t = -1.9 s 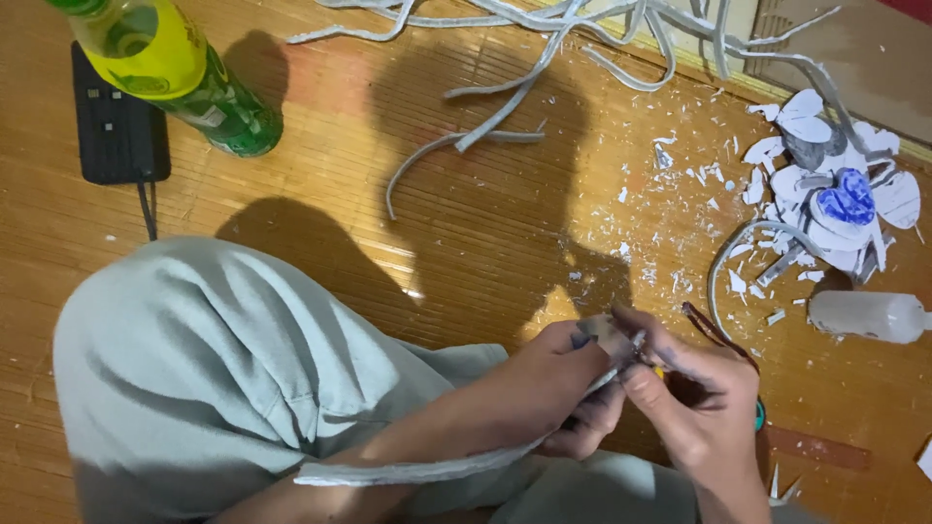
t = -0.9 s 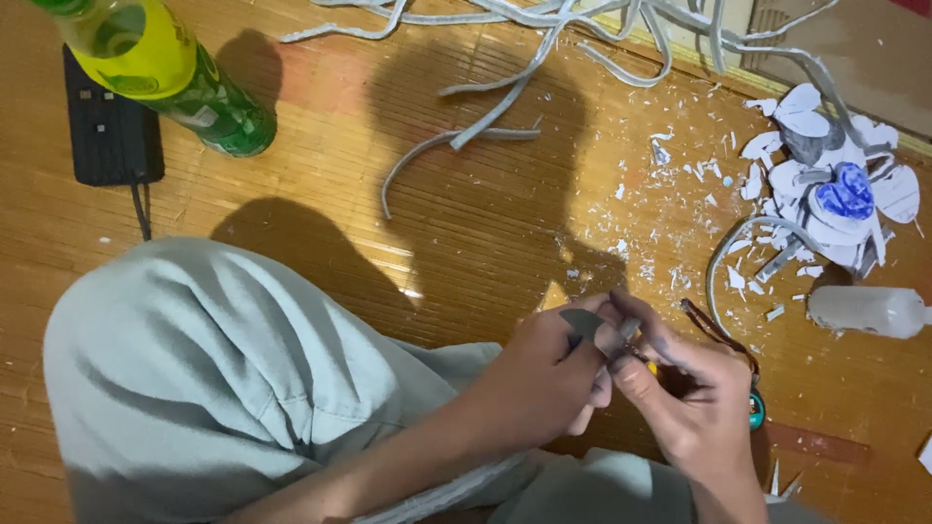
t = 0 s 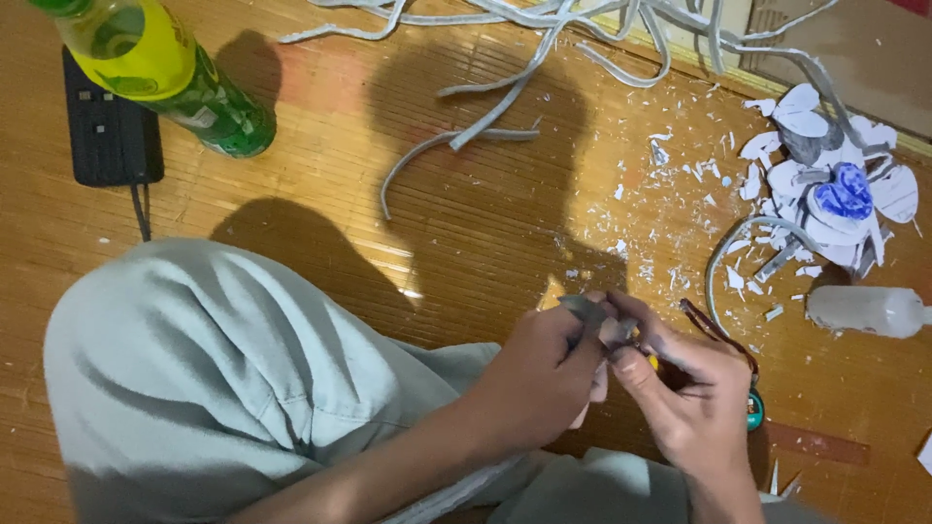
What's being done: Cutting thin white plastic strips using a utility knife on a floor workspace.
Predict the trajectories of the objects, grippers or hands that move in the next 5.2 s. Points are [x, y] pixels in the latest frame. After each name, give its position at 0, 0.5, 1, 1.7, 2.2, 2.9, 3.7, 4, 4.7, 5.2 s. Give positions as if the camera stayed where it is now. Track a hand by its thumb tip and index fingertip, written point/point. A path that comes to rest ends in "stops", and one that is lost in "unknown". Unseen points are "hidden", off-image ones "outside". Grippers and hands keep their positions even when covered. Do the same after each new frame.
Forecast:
long white plastic strip: [466, 488] [469, 491] [480, 492] [469, 485] [467, 490] [466, 482] [485, 500] [460, 480] [486, 500] [466, 487]
yellow-handled utility knife: [629, 342] [630, 340] [618, 331] [630, 324] [625, 334] [624, 335] [619, 332] [626, 334] [620, 333] [614, 325]
left hand: [606, 331]/[612, 365] [600, 339]/[609, 364] [612, 332]/[611, 358] [612, 327]/[616, 363] [611, 334]/[606, 377] [608, 323]/[623, 350] [604, 352]/[610, 356] [613, 316]/[613, 366] [607, 352]/[611, 353] [612, 322]/[614, 344]
right hand: [610, 360]/[613, 323] [609, 355]/[620, 303] [615, 357]/[635, 320] [631, 353]/[644, 341] [624, 364]/[647, 345] [621, 361]/[642, 347] [615, 361]/[654, 351] [630, 361]/[651, 351] [622, 361]/[653, 347] [616, 357]/[617, 290]

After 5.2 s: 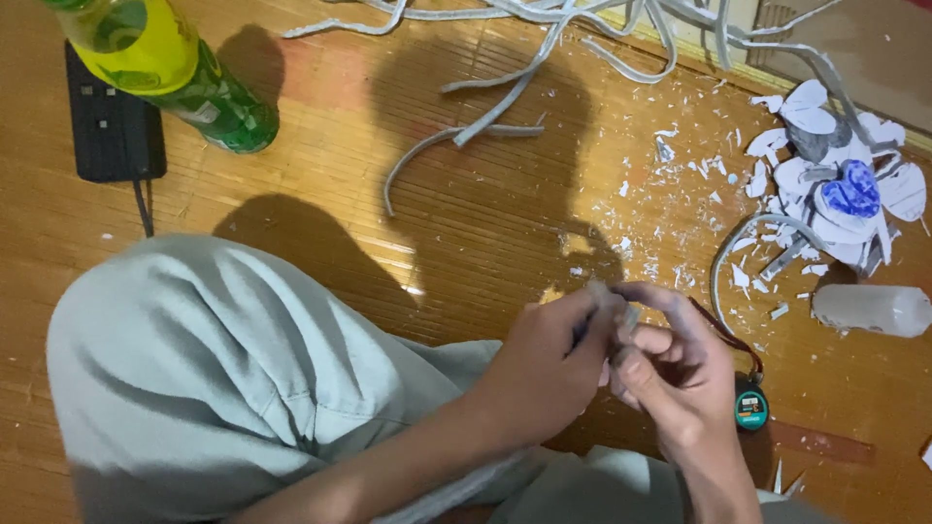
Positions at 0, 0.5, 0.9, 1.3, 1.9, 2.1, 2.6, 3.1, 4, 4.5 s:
long white plastic strip: [469, 485] [671, 343] [658, 302] [661, 263] [661, 277] [643, 267] [659, 291] [673, 266] [682, 262] [687, 276]
yellow-handled utility knife: [617, 323] [807, 319] [743, 340] [639, 338] [687, 300] [714, 325] [691, 314] [649, 350] [662, 336] [716, 302]
dark blue pen: hidden [617, 358] [618, 352] [603, 365] [581, 337] [577, 330] [580, 339] [590, 370] [589, 345] [584, 350]
left hand: [615, 320]/[617, 342] [638, 355]/[635, 361] [622, 344]/[631, 335] [604, 327]/[627, 336] [615, 332]/[631, 349] [611, 311]/[617, 347] [617, 337]/[619, 376] [611, 354]/[627, 357] [615, 348]/[615, 374] [621, 361]/[663, 328]
right hand: [619, 356]/[620, 289] [738, 310]/[746, 294] [793, 301]/[759, 268] [641, 359]/[643, 374] [690, 328]/[685, 341] [717, 341]/[708, 363] [682, 329]/[680, 333] [626, 360]/[647, 377] [649, 349]/[650, 363] [716, 320]/[709, 318]

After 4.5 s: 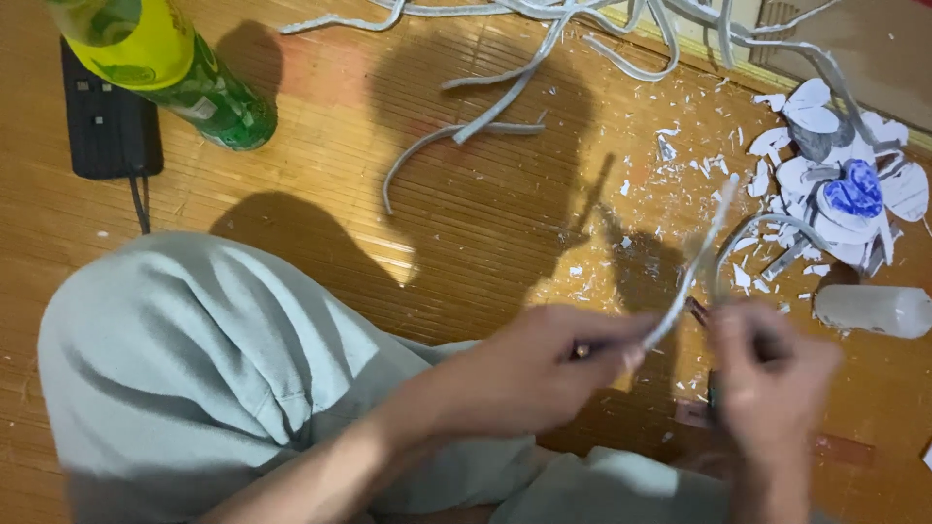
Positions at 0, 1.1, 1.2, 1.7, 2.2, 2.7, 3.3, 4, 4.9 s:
long white plastic strip: [690, 277] [689, 285] [712, 311] [704, 261] [722, 305] [662, 247] [681, 258] [665, 238] [670, 251]
yellow-handled utility knife: [719, 303] [702, 298] [698, 303] [676, 329] [658, 326] [641, 323] [640, 318] [638, 313] [664, 306]
dark blue pen: [585, 351] [585, 342] [578, 363] [584, 339] [574, 362] [572, 321] [568, 330] [573, 316] [578, 327]
left hand: [622, 363]/[666, 329] [614, 353]/[667, 315] [607, 379]/[662, 342] [618, 347]/[631, 358] [607, 376]/[655, 345] [601, 327]/[621, 334] [612, 334]/[642, 330] [601, 320]/[627, 326] [609, 331]/[638, 311]
right hand: [719, 321]/[712, 319] [710, 324]/[703, 329] [828, 302]/[805, 340] [664, 340]/[668, 357] [864, 297]/[829, 347] [626, 335]/[643, 357] [780, 303]/[767, 317] [621, 326]/[634, 347] [658, 325]/[663, 356]

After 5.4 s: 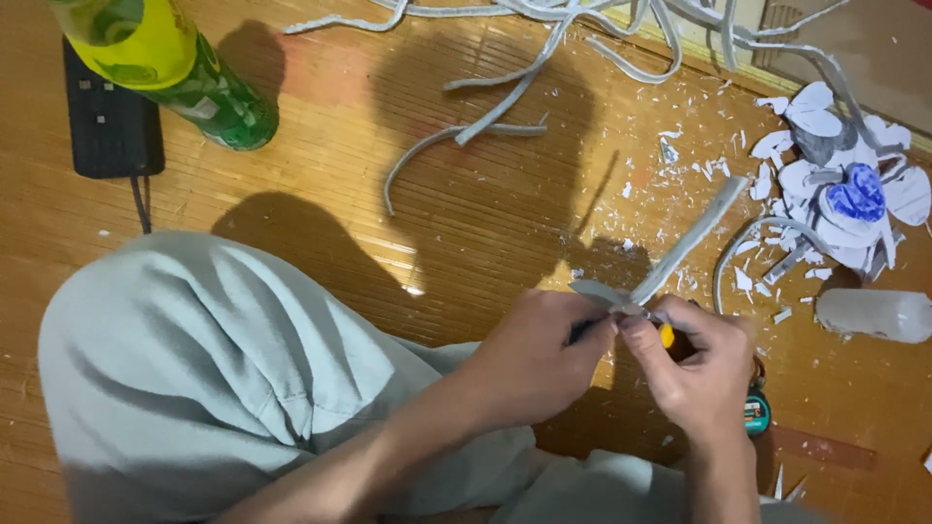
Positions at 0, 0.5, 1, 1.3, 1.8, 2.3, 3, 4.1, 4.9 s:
long white plastic strip: [679, 252] [677, 247] [675, 244] [641, 254] [658, 232] [680, 290] [679, 305] [658, 507] outside
yellow-handled utility knife: [644, 316] [654, 314] [657, 310] [653, 309] [647, 308] [705, 326] [806, 358] outside outside
dark blue pen: [580, 330] [578, 327] [576, 319] [543, 335] [574, 316] [580, 348] [570, 285] hidden outside
left hand: [602, 334]/[606, 354] [607, 330]/[619, 343] [606, 321]/[614, 342] [586, 333]/[610, 317] [598, 318]/[611, 329] [609, 353]/[633, 323] [606, 326]/[598, 255] [648, 508]/[680, 480] outside
right hand: [625, 321]/[633, 337] [636, 318]/[651, 343] [636, 313]/[653, 338] [881, 294]/[815, 345] [628, 316]/[640, 347] [753, 294]/[730, 312] [829, 303]/[821, 326] outside outside

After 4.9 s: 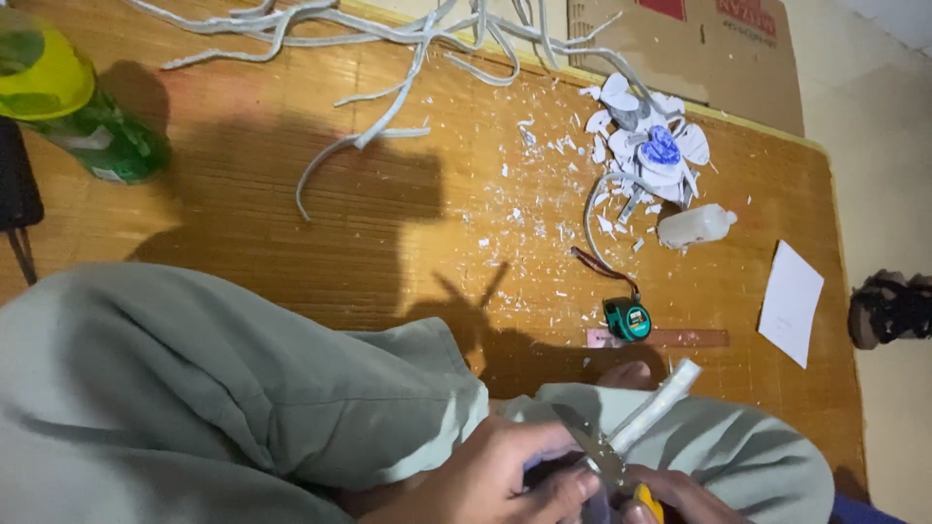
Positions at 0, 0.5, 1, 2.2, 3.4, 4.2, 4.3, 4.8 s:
long white plastic strip: [645, 415] [653, 422] [663, 416] [658, 401] [624, 405] [627, 396] [617, 419] [620, 399]
yellow-handled utility knife: [622, 477] [623, 485] [635, 484] [648, 454] [614, 458] [639, 418] [793, 373] [609, 457]
dark blue pen: [590, 502] [565, 500] [565, 496] [550, 469] [520, 463] [533, 458] [499, 473] [519, 469]
left hand: [573, 486]/[602, 468] [590, 501]/[598, 477] [602, 499]/[618, 473] [584, 470]/[599, 461] [552, 469]/[576, 452] [577, 461]/[591, 452] [536, 481]/[571, 468] [557, 467]/[540, 485]
right hand: [629, 507]/[622, 483] [629, 517]/[627, 495] [627, 511]/[636, 469] [642, 481]/[648, 450] [613, 484]/[615, 444] [667, 454]/[655, 427] [798, 406]/[784, 395] [606, 488]/[612, 447]

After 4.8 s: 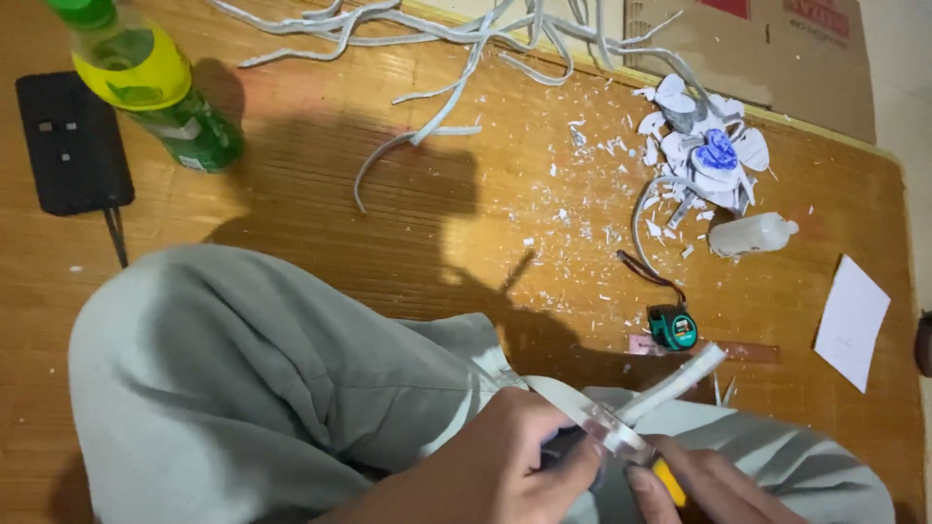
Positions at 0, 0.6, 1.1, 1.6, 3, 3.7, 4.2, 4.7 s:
long white plastic strip: [666, 390] [660, 401] [668, 407] [665, 393] [658, 393] [642, 399] [651, 398] [639, 402]
yellow-handled utility knife: [642, 454] [717, 396] [639, 475] [658, 457] [634, 459] [630, 461] [627, 463] [615, 470]
dark blue pen: [559, 451] [568, 463] [564, 474] [563, 464] [544, 472] [537, 464] [537, 469] [530, 459]
left hand: [597, 452]/[579, 469] [605, 465]/[620, 465] [589, 481]/[619, 459] [593, 473]/[613, 460] [581, 472]/[595, 467] [579, 471]/[602, 437] [569, 481]/[526, 496] [572, 469]/[587, 439]
right hand: [638, 485]/[646, 444] [739, 458]/[735, 458] [650, 502]/[649, 465] [654, 479]/[658, 443] [631, 484]/[641, 455] [699, 486]/[698, 469] [621, 485]/[630, 447] [766, 459]/[755, 467]

